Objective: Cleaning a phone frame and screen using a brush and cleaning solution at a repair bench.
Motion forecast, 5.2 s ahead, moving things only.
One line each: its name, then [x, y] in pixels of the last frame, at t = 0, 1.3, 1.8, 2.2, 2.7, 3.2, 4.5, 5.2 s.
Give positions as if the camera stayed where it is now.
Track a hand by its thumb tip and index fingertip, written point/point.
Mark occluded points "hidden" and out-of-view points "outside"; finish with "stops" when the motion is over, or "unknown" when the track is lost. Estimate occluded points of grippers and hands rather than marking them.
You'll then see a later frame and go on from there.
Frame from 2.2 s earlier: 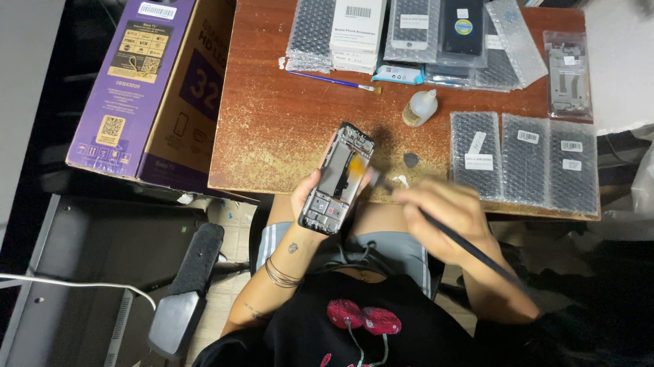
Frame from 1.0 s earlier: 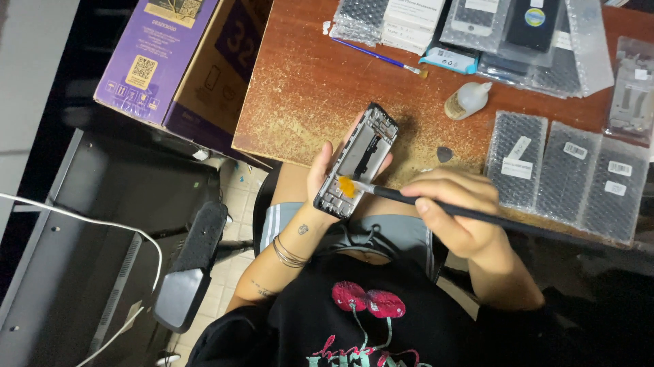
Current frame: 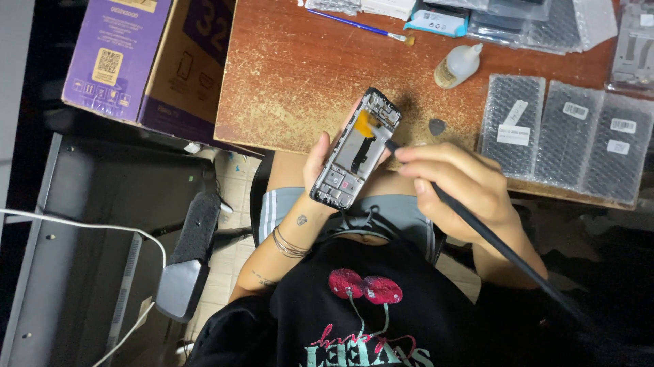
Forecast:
phone frame with cracked screen: [356, 149] [386, 151] [386, 150] [375, 149] [378, 149] [379, 147] [382, 156] [382, 158]
long black brush with yellow bristles: [468, 217] [498, 254] [502, 257] [527, 242] [516, 251] [513, 237] [531, 236] [532, 225]
left hand: [325, 128]/[357, 106] [374, 127]/[402, 105] [357, 122]/[397, 113] [325, 117]/[397, 112] [323, 118]/[403, 115] [329, 123]/[397, 118] [353, 144]/[397, 114] [367, 157]/[405, 117]
right hand: [417, 185]/[401, 182] [451, 200]/[436, 195] [456, 214]/[430, 208] [506, 232]/[476, 222] [492, 239]/[473, 221] [468, 206]/[455, 203] [505, 219]/[482, 216] [501, 199]/[478, 199]

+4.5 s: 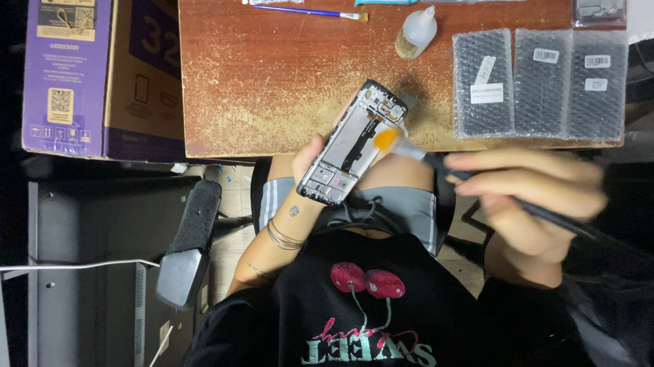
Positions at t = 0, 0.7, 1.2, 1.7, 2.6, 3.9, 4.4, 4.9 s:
phone frame with cracked screen: [353, 143] [353, 144] [352, 146] [354, 144] [324, 134] [315, 134] [335, 131] [347, 131]
long black brush with yellow bristles: [506, 199] [505, 188] [494, 187] [509, 190] [435, 230] [424, 225] [436, 229] [439, 225]
left hand: [318, 136]/[361, 96] [333, 147]/[370, 97] [330, 142]/[364, 96] [332, 136]/[364, 98] [298, 127]/[314, 90] [289, 127]/[307, 88] [310, 123]/[329, 85] [325, 122]/[344, 84]
right hand: [477, 186]/[455, 187] [470, 166]/[448, 170] [461, 167]/[443, 171] [478, 163]/[452, 169] [389, 208]/[379, 217] [376, 211]/[371, 222] [390, 210]/[383, 221] [398, 205]/[386, 213]

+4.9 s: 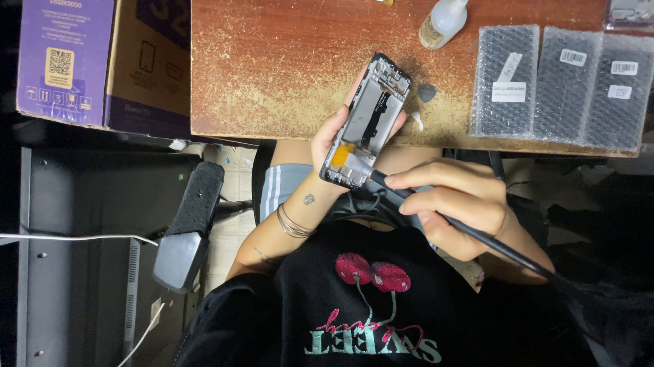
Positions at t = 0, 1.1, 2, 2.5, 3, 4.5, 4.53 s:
long black brush with yellow bristles: [465, 228] [470, 224] [465, 221] [469, 231] [469, 233] [485, 212] [488, 201]
left hand: [346, 110]/[366, 71] [346, 110]/[367, 74] [344, 110]/[367, 70] [344, 112]/[369, 71] [341, 111]/[365, 71] [338, 118]/[382, 84] [338, 118]/[380, 85]
right hand: [423, 204]/[407, 211] [424, 199]/[410, 208] [425, 199]/[414, 211] [424, 210]/[409, 216] [420, 209]/[409, 221] [449, 182]/[429, 185] [454, 169]/[434, 173]

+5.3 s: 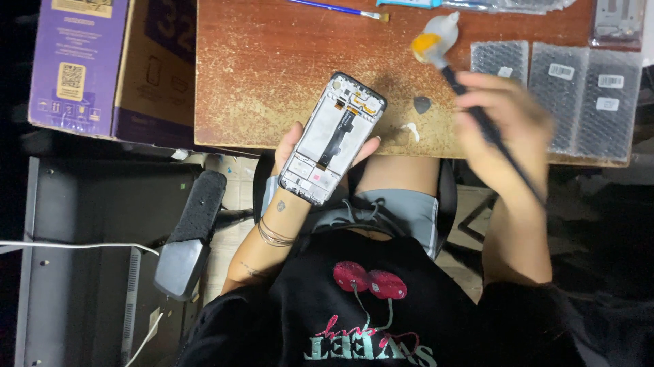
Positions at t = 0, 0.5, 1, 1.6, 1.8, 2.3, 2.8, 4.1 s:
phone frame with cracked screen: [332, 139] [327, 148] [325, 162] [314, 128] [285, 116] [317, 113] [337, 108] [347, 112]
long black brush with yellow bristles: [486, 124] [380, 129] [436, 78] [397, 185] [340, 202] [463, 180] [436, 211] [448, 186]
left hand: [298, 124]/[339, 106] [292, 138]/[322, 106] [293, 168]/[327, 115] [263, 129]/[331, 127] [251, 121]/[315, 104] [277, 123]/[336, 105] [301, 121]/[356, 106] [317, 125]/[370, 114]
right hand: [458, 112]/[454, 108] [379, 116]/[372, 116] [396, 133]/[419, 125] [349, 141]/[385, 161] [318, 175]/[346, 180] [452, 172]/[436, 177] [388, 201]/[383, 189] [383, 164]/[381, 172]

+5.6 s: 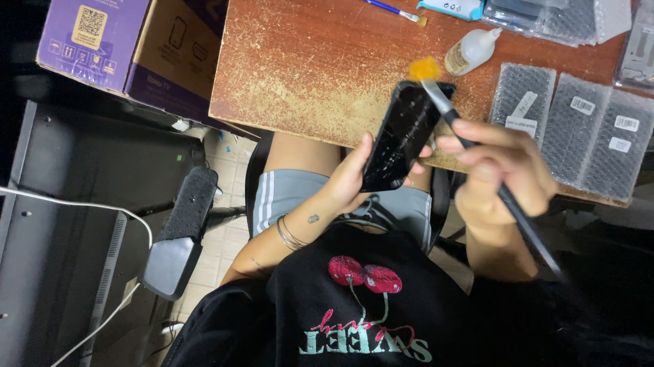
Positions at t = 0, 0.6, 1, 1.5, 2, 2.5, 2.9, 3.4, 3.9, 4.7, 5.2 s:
phone frame with cracked screen: [405, 137] [413, 144] [414, 148] [416, 150] [414, 149] [400, 142] [402, 137] [393, 132] [296, 85] [296, 105] [277, 106]
long black brush with yellow bristles: [493, 178] [541, 199] [541, 207] [561, 202] [556, 202] [565, 185] [546, 215] [511, 203] [398, 94] [379, 81] [379, 81]
bubble wrap sleeve with white label: [611, 18] [611, 18] [611, 18] [611, 18] [611, 18] [611, 18] [611, 18] [611, 18] [611, 18] [615, 7] outside
left hand: [369, 136]/[420, 139] [378, 143]/[423, 153] [382, 137]/[426, 161] [383, 141]/[425, 161] [381, 135]/[429, 160] [368, 132]/[421, 153] [362, 125]/[422, 143] [356, 123]/[413, 137] [265, 98]/[321, 76] [292, 142]/[305, 76] [272, 147]/[288, 70]
right hand: [487, 162]/[466, 156] [536, 176]/[505, 171] [522, 176]/[489, 183] [529, 170]/[492, 177] [521, 165]/[489, 173] [532, 150]/[499, 159] [487, 167]/[471, 175] [459, 162]/[446, 158] [397, 120]/[409, 117] outside outside

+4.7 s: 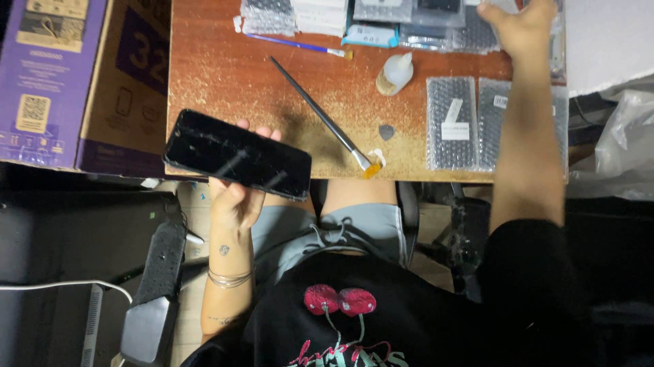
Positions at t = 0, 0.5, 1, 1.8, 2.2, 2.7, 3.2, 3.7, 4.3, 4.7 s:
phone frame with cracked screen: [238, 155] [218, 160] [209, 163] [221, 184] [246, 182] [281, 183] [315, 184] [313, 186] [295, 161] [259, 144]
bubble wrap sleeve with white label: [508, 20] [531, 47] [475, 88] [348, 218] [343, 221] [348, 207] [348, 195] [344, 194] [324, 188] [283, 202]
left hand: [238, 191]/[243, 127] [218, 200]/[225, 125] [205, 205]/[218, 125] [236, 215]/[214, 115] [266, 219]/[252, 124] [297, 235]/[295, 146] [316, 226]/[313, 143] [327, 223]/[335, 142] [286, 205]/[309, 132] [240, 175]/[289, 121]
right hand: [477, 8]/outside [545, 47]/outside [513, 126]/[421, 94] [373, 175]/[322, 157] [357, 205]/[311, 182] [381, 200]/[362, 168] [362, 230]/[356, 161] [340, 230]/[350, 167] [348, 240]/[349, 155] [354, 246]/[352, 232]

